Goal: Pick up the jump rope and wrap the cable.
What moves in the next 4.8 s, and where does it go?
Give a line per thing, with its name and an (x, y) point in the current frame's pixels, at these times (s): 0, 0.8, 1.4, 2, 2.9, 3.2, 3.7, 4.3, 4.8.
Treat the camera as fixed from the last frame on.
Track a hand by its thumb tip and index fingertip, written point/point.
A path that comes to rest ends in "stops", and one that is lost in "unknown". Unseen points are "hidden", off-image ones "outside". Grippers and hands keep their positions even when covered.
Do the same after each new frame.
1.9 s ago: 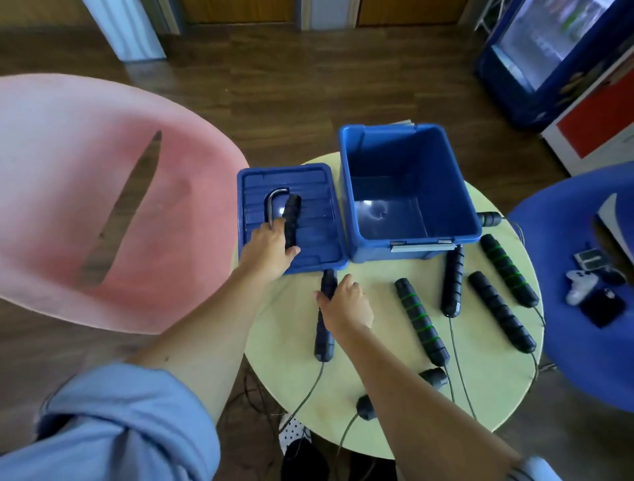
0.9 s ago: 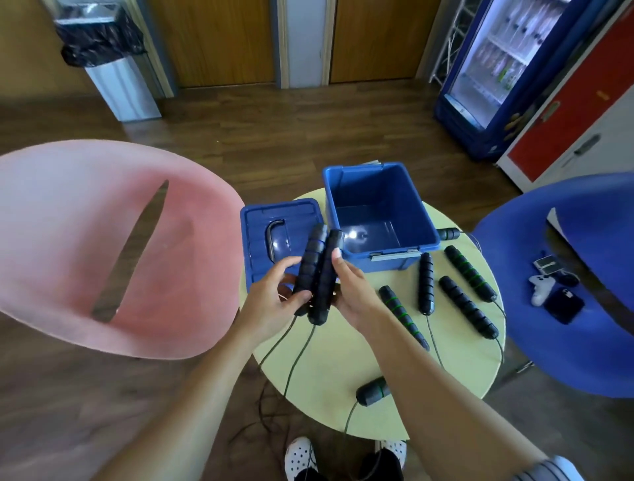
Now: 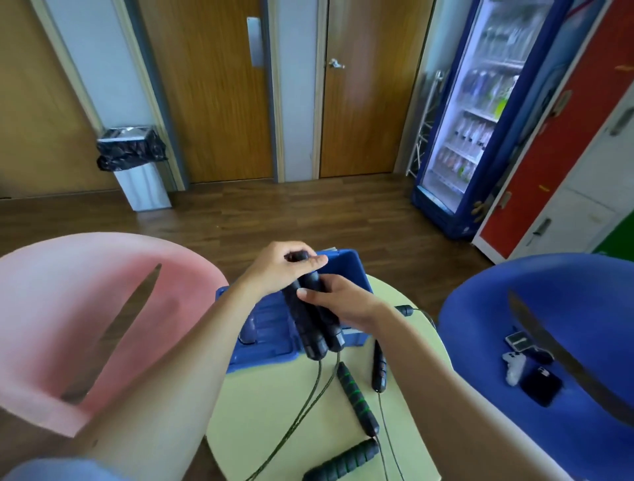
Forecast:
black jump rope with blue-striped handles: (313, 312) (339, 273) (338, 268) (287, 189) (290, 174) (280, 186) (281, 192) (270, 223) (251, 231)
left hand: (325, 259)/(319, 266) (338, 250)/(329, 253) (345, 304)/(327, 276) (261, 167)/(309, 203) (310, 175)/(312, 190) (290, 176)/(300, 192) (294, 173)/(306, 201) (306, 248)/(284, 258) (278, 277)/(254, 274)
right hand: (295, 292)/(294, 294) (337, 298)/(327, 294) (318, 275)/(325, 289) (310, 199)/(312, 239) (335, 238)/(330, 295) (331, 186)/(339, 195) (299, 189)/(298, 188) (280, 181)/(309, 209) (219, 179)/(243, 194)

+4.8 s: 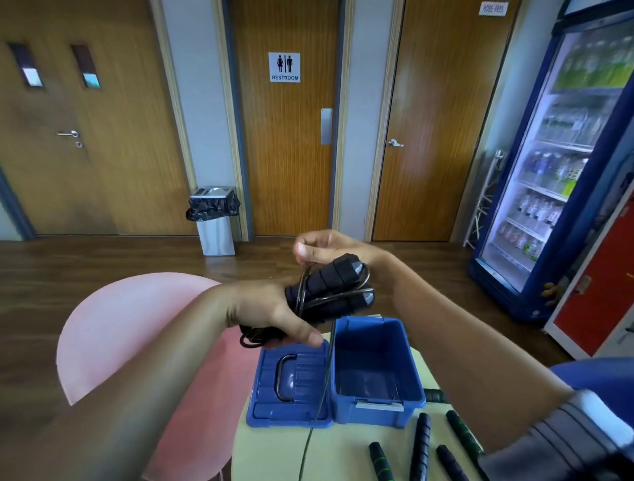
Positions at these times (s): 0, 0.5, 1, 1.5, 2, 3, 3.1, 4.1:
black jump rope with blue-striped handles: (308, 300) (280, 270) (256, 249) (286, 258) (280, 244) (257, 247) (257, 252) (235, 229)
left hand: (323, 340)/(303, 333) (297, 303)/(297, 277) (292, 269)/(269, 262) (309, 279)/(286, 244) (292, 270)/(294, 245) (282, 263)/(243, 245) (286, 268)/(253, 247) (237, 222)/(256, 230)
right hand: (288, 253)/(303, 265) (297, 276)/(297, 301) (305, 291)/(310, 322) (267, 240)/(283, 246) (290, 245)/(301, 253) (253, 247)/(276, 266) (246, 244)/(271, 260) (269, 226)/(270, 260)

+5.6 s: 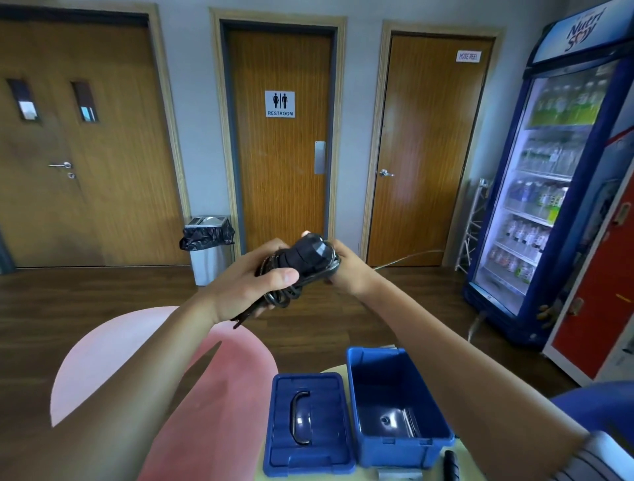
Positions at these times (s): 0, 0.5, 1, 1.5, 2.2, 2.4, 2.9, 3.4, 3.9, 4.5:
black jump rope with blue-striped handles: (288, 273) (282, 263) (270, 264) (306, 304) (298, 270) (278, 261) (302, 282) (320, 298) (320, 299) (320, 304)
left hand: (296, 275)/(300, 263) (293, 247)/(296, 257) (306, 288)/(264, 252) (322, 318)/(319, 299) (310, 265)/(314, 261) (299, 253)/(293, 257) (338, 313)/(304, 273) (343, 303)/(336, 292) (332, 299)/(337, 279) (326, 290)/(332, 295)
right hand: (308, 261)/(315, 269) (309, 263)/(306, 296) (315, 287)/(319, 306) (298, 270)/(309, 258) (317, 263)/(320, 298) (322, 288)/(329, 319) (321, 296)/(332, 306) (310, 280)/(313, 268) (339, 270)/(333, 283) (363, 265)/(370, 288)

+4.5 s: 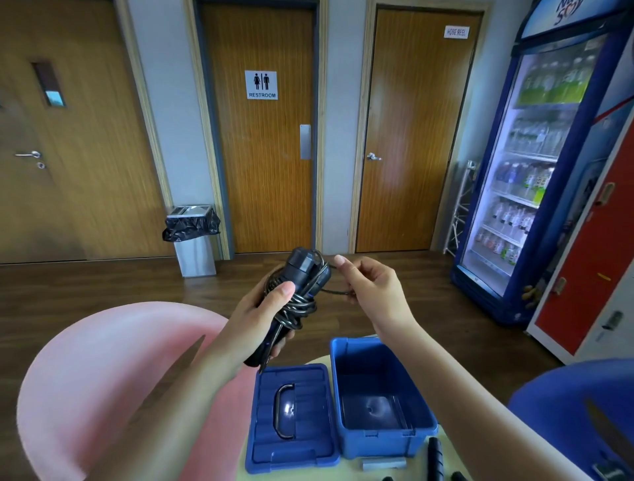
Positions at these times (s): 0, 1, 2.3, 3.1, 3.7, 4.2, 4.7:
black jump rope with blue-striped handles: (289, 303) (296, 308) (303, 320) (306, 310) (316, 302) (349, 294) (382, 296)
left hand: (293, 288)/(303, 291) (303, 297)/(310, 281) (305, 292)/(324, 311) (305, 278)/(323, 302) (319, 271)/(329, 279) (354, 265)/(356, 275) (387, 267)/(389, 277)
right hand: (337, 257)/(345, 282) (346, 258)/(339, 269) (334, 283)/(338, 281) (337, 272)/(333, 277) (345, 282)/(345, 298) (370, 287)/(379, 307) (407, 295)/(413, 318)

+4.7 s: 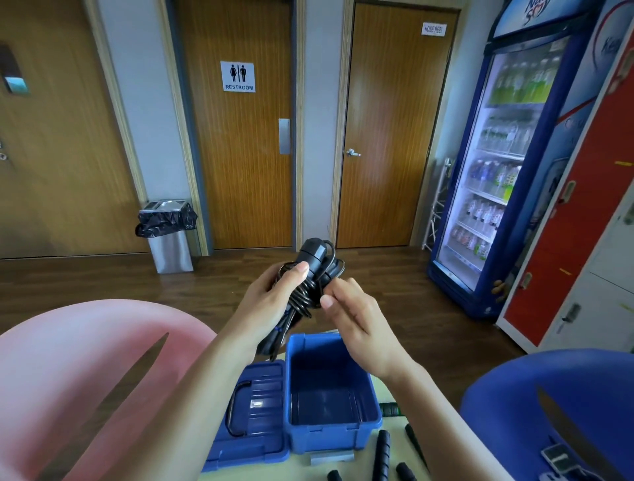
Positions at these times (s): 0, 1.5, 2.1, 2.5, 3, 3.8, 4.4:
black jump rope with blue-striped handles: (301, 293) (357, 304) (367, 298) (368, 297) (375, 294) (379, 291) (343, 341)
left hand: (306, 263)/(312, 273) (345, 288)/(342, 271) (339, 258)/(338, 278) (336, 262)/(344, 269) (343, 252)/(346, 269) (347, 261)/(349, 273) (320, 342)/(323, 341)
right hand: (324, 291)/(331, 314) (381, 266)/(378, 287) (406, 264)/(399, 269) (401, 250)/(392, 270) (408, 257)/(405, 279) (407, 254)/(407, 266) (339, 350)/(340, 345)

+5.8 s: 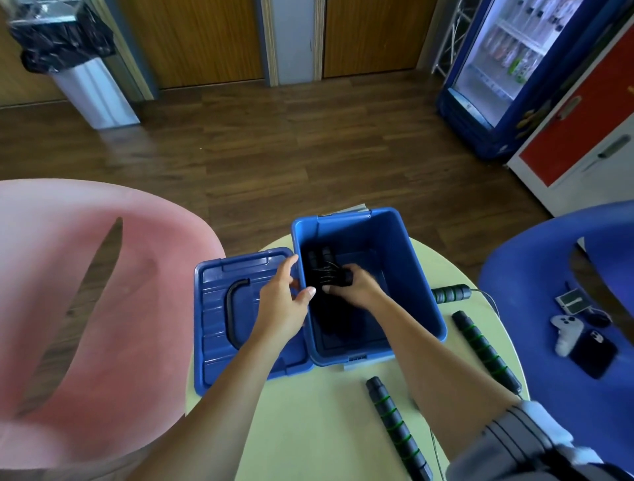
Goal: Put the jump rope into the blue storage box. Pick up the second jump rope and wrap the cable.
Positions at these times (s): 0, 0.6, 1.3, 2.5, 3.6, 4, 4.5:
black jump rope with blue-striped handles: (328, 281) (326, 287) (338, 306) stops
black jump rope with green-striped handles: (397, 429) (397, 429) (397, 429) (409, 447) (530, 419) outside outside
left hand: (311, 287)/(297, 252) (313, 282)/(294, 253) (415, 468)/(390, 458) (374, 477)/(366, 467) (486, 357)/(425, 302) outside/(464, 358) (345, 299)/(296, 340)
right hand: (322, 289)/(344, 266) (331, 288)/(352, 264) (438, 380)/(442, 372) (390, 429)/(392, 412) (504, 409)/(459, 377) (487, 415)/(448, 423) outside

